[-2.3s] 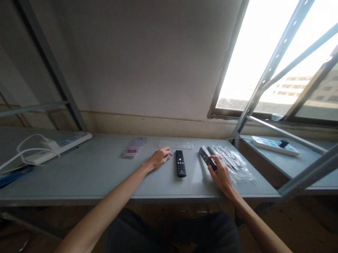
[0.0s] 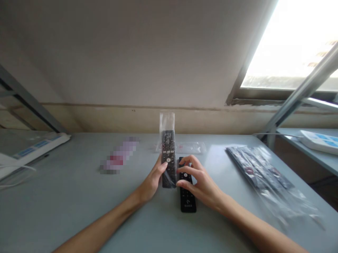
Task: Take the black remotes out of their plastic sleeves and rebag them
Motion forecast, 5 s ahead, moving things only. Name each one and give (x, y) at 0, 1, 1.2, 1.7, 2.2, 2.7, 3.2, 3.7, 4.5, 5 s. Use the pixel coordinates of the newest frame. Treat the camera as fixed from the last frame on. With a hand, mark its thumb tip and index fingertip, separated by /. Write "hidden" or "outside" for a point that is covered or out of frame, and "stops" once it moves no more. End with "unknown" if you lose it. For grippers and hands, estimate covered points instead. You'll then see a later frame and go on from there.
black remote control: (169, 159) (189, 148) (188, 148) (190, 150) (183, 153) (182, 156) (191, 160) (184, 152) (181, 154) (178, 151)
clear plastic sleeve: (168, 150) (182, 148) (182, 149) (187, 151) (184, 152) (189, 153) (199, 155) (195, 143) (194, 151) (199, 148)
left hand: (167, 161)/(174, 158) (161, 151)/(167, 145) (161, 152)/(166, 145) (167, 156)/(168, 151) (167, 156)/(167, 151) (173, 162)/(174, 155) (176, 168)/(179, 160) (173, 162)/(172, 154) (165, 152)/(168, 152) (162, 150)/(163, 149)
right hand: (177, 181)/(175, 173) (209, 142)/(207, 153) (211, 140)/(206, 152) (216, 137)/(207, 140) (212, 139)/(204, 141) (217, 136)/(208, 134) (226, 132)/(219, 133) (212, 141)/(199, 142) (204, 145)/(194, 145) (208, 143)/(196, 143)

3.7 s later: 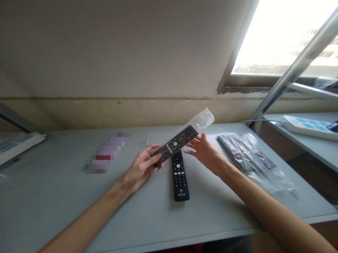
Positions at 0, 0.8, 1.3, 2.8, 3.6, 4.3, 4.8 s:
black remote control: (175, 145) (172, 147) (169, 144) (152, 144) (162, 171) (165, 180) (166, 186)
clear plastic sleeve: (186, 136) (185, 143) (190, 140) (208, 130) (206, 130) (202, 134) (188, 137)
left hand: (163, 156)/(163, 148) (155, 146)/(158, 146) (152, 145)/(154, 144) (144, 149)/(152, 153) (164, 169)/(161, 185) (173, 182)/(185, 172) (171, 173)/(180, 170)
right hand: (202, 132)/(190, 134) (194, 137)/(185, 137) (199, 135)/(187, 136) (219, 130)/(213, 125) (217, 129)/(212, 126) (215, 129)/(210, 127) (200, 137)/(203, 125)

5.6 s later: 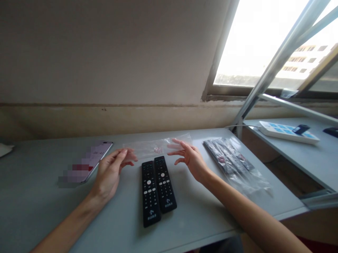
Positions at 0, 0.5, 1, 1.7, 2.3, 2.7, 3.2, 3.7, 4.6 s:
clear plastic sleeve: (157, 146) (151, 156) (155, 153) (161, 149) (153, 149) (156, 148) (156, 149) (158, 150) (153, 155)
left hand: (129, 151)/(131, 152) (131, 152)/(132, 156) (133, 150)/(133, 156) (130, 151)/(132, 145) (138, 152)/(138, 140) (137, 154)/(138, 141) (135, 155)/(136, 142) (142, 156)/(136, 141) (142, 151)/(126, 133)
right hand: (181, 142)/(173, 141) (176, 147)/(173, 151) (180, 143)/(180, 146) (186, 143)/(190, 139) (181, 143)/(181, 145) (181, 144)/(180, 141) (183, 149)/(179, 145) (185, 151)/(181, 138) (203, 153)/(195, 146)

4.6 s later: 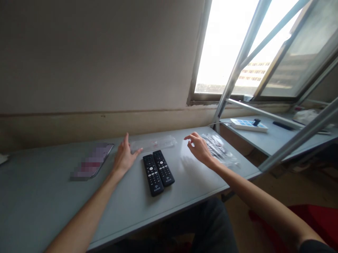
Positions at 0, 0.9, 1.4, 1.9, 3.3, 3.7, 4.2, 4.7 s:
black remote control: (206, 145) (196, 145) (177, 134) (159, 137) (158, 141) (159, 139) (141, 135) (142, 134)
clear plastic sleeve: (208, 148) (196, 145) (177, 135) (155, 137) (153, 142) (155, 141) (144, 127) (151, 125)
left hand: (141, 148)/(127, 133) (138, 147)/(134, 132) (142, 148)/(143, 137) (138, 138)/(142, 139) (144, 144)/(142, 143) (135, 141)/(142, 142) (133, 139)/(140, 142) (130, 135)/(134, 141)
right hand: (190, 143)/(184, 139) (192, 145)/(194, 140) (175, 121)/(179, 127) (169, 134)/(169, 137) (172, 131)/(168, 139) (173, 123)/(167, 132) (143, 98)/(149, 109) (163, 101)/(167, 114)

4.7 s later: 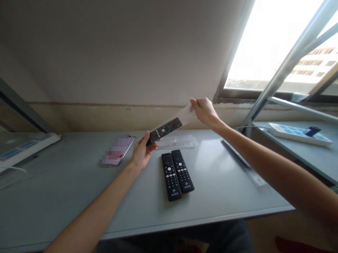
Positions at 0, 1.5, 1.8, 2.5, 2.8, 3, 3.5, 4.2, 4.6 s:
black remote control: (164, 131) (143, 128) (146, 128) stops
clear plastic sleeve: (174, 122) (170, 135) (170, 138) stops
left hand: (151, 130)/(154, 136) (145, 131)/(145, 132) (148, 131)/(148, 132) stops
right hand: (189, 96)/(191, 111) (191, 127)/(191, 127) (190, 129)/(190, 127) (192, 134)/(189, 125) (193, 135)/(189, 126) (194, 135)/(189, 125) (196, 135)/(191, 125) (192, 129)/(195, 117) (193, 135)/(195, 122)

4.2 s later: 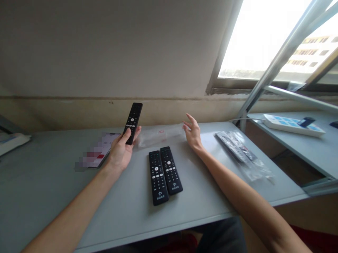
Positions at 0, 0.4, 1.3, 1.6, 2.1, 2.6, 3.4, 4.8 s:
black remote control: (132, 123) (130, 123) (131, 123) (132, 124) (130, 123) (130, 122) (133, 134) (146, 179)
clear plastic sleeve: (160, 136) (159, 136) (156, 135) (156, 139) (152, 141) stops
left hand: (132, 128)/(135, 128) (131, 128)/(132, 128) (130, 130)/(132, 128) (130, 130)/(131, 128) (130, 129)/(132, 128) (130, 128)/(132, 127) (129, 146)/(129, 133) (170, 198)/(173, 171)
right hand: (182, 124)/(186, 111) (185, 131)/(186, 116) (184, 128)/(182, 119) (184, 130)/(180, 130) (185, 131)/(183, 123) (179, 134)/(173, 121) (174, 135)/(170, 123) (175, 138)/(169, 140)

